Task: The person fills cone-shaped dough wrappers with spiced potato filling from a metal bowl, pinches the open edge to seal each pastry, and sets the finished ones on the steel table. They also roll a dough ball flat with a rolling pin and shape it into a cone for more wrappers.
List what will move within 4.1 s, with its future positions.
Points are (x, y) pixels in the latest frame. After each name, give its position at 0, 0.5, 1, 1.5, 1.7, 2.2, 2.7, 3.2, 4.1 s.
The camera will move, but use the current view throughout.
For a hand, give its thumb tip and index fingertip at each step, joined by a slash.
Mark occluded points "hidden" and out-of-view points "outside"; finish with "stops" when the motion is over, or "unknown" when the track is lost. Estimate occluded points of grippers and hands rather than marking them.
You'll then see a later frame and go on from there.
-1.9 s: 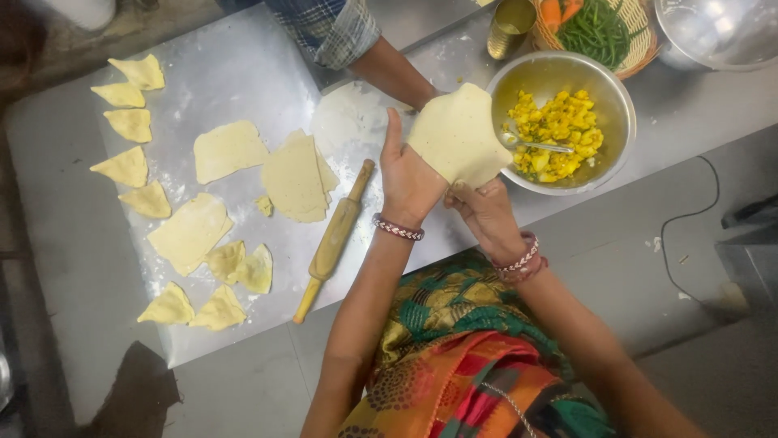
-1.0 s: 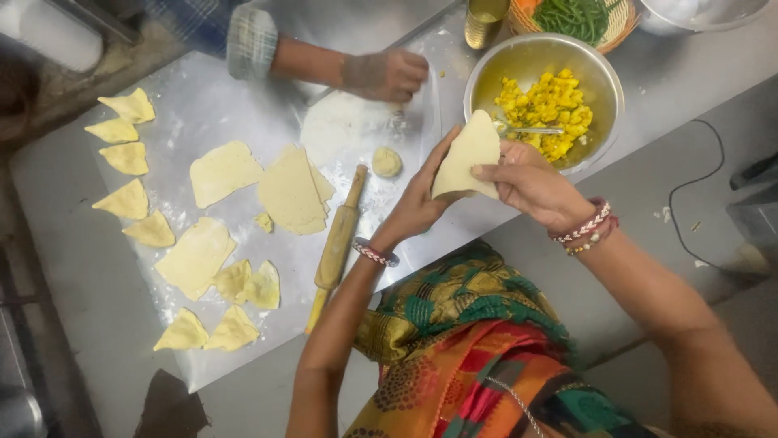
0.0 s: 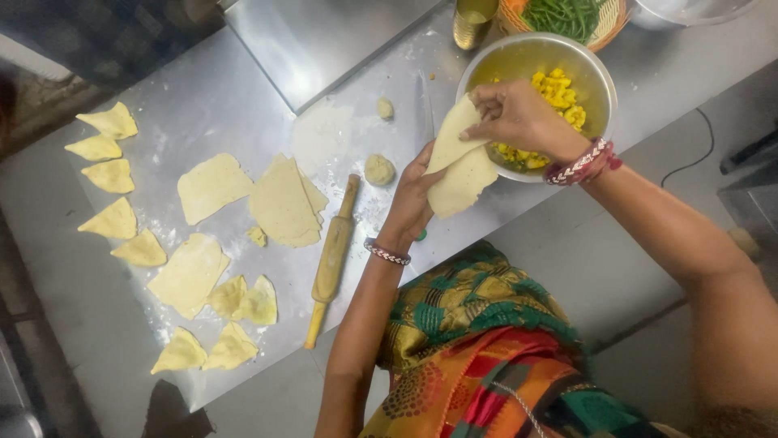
pale dough wrapper: (459, 158) (438, 124) (442, 113) (462, 146) (460, 148) (444, 151) (447, 146) (445, 152) (411, 163)
left hand: (449, 166)/(453, 135) (430, 130)/(429, 99) (438, 115)/(434, 85) (453, 138)/(455, 103) (451, 141)/(452, 106) (439, 152)/(438, 114) (440, 150)/(439, 112) (441, 156)/(440, 121) (390, 196)/(401, 153)
right hand: (466, 135)/(474, 121) (453, 19)/(468, 14) (462, 30)/(458, 28) (456, 130)/(436, 128) (475, 133)/(452, 133) (494, 117)/(462, 113) (499, 127)/(478, 114) (478, 142)/(469, 128) (434, 156)/(427, 156)

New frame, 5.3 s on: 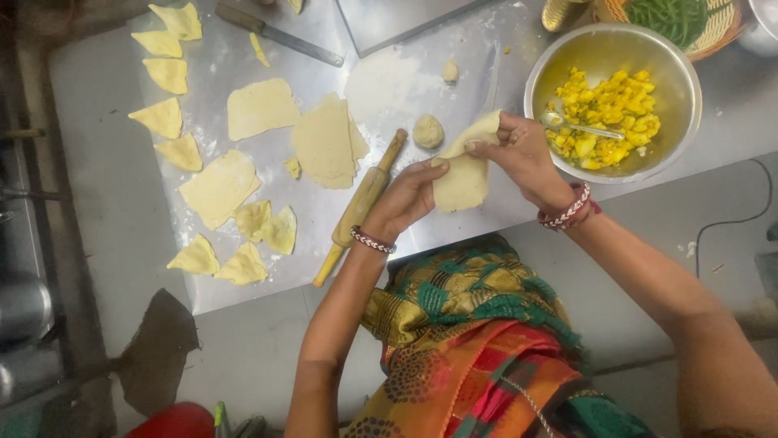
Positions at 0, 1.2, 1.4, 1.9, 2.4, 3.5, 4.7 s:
pale dough wrapper: (464, 164) (466, 165) (468, 166) (470, 169) (474, 172) (492, 163) (494, 179)
left hand: (442, 165)/(460, 161) (436, 158)/(462, 154) (443, 159)/(463, 157) (436, 153)/(465, 153) (441, 150)/(471, 151) (476, 179)/(474, 153) (465, 184)/(475, 177)
right hand: (471, 149)/(470, 134) (485, 168)/(486, 161) (487, 167)/(490, 162) (492, 185)/(494, 181) (485, 205)/(484, 185) (501, 174)/(496, 154) (483, 180)/(483, 166)

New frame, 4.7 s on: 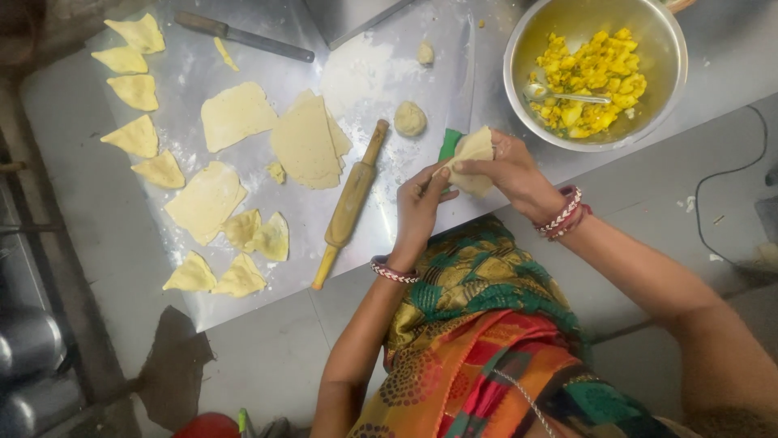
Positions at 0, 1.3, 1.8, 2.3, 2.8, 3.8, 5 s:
pale dough wrapper: (472, 161) (439, 179) (410, 131) (411, 135) (424, 137) (419, 85) (441, 100)
left hand: (443, 170)/(453, 160) (466, 218)/(482, 172) (458, 161)/(446, 126) (455, 163)/(440, 127) (463, 170)/(451, 131) (476, 129)/(467, 78) (495, 148)/(486, 115)
right hand: (460, 164)/(458, 148) (447, 181)/(437, 167) (445, 172)/(427, 160) (460, 175)/(445, 162) (463, 197)/(431, 165) (486, 135)/(497, 116) (495, 156)/(494, 133)

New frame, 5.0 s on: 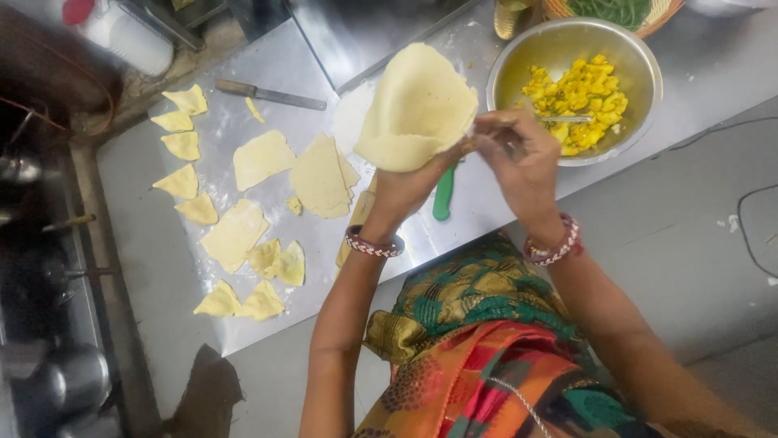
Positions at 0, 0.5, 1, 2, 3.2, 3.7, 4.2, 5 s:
pale dough wrapper: (416, 109) (437, 131) (459, 139) (461, 154) (453, 169) (459, 171) (480, 163) (457, 174)
left hand: (465, 147)/(458, 121) (475, 174)/(471, 147) (492, 184)/(481, 141) (490, 198)/(493, 168) (475, 204)/(470, 178) (478, 209)/(476, 180) (498, 203)/(490, 160) (488, 209)/(480, 160)
right hand: (466, 154)/(464, 134) (477, 181)/(472, 163) (485, 191)/(479, 175) (476, 203)/(466, 182) (494, 207)/(475, 198) (502, 219)/(474, 206) (496, 219)/(475, 207) (509, 201)/(486, 193)

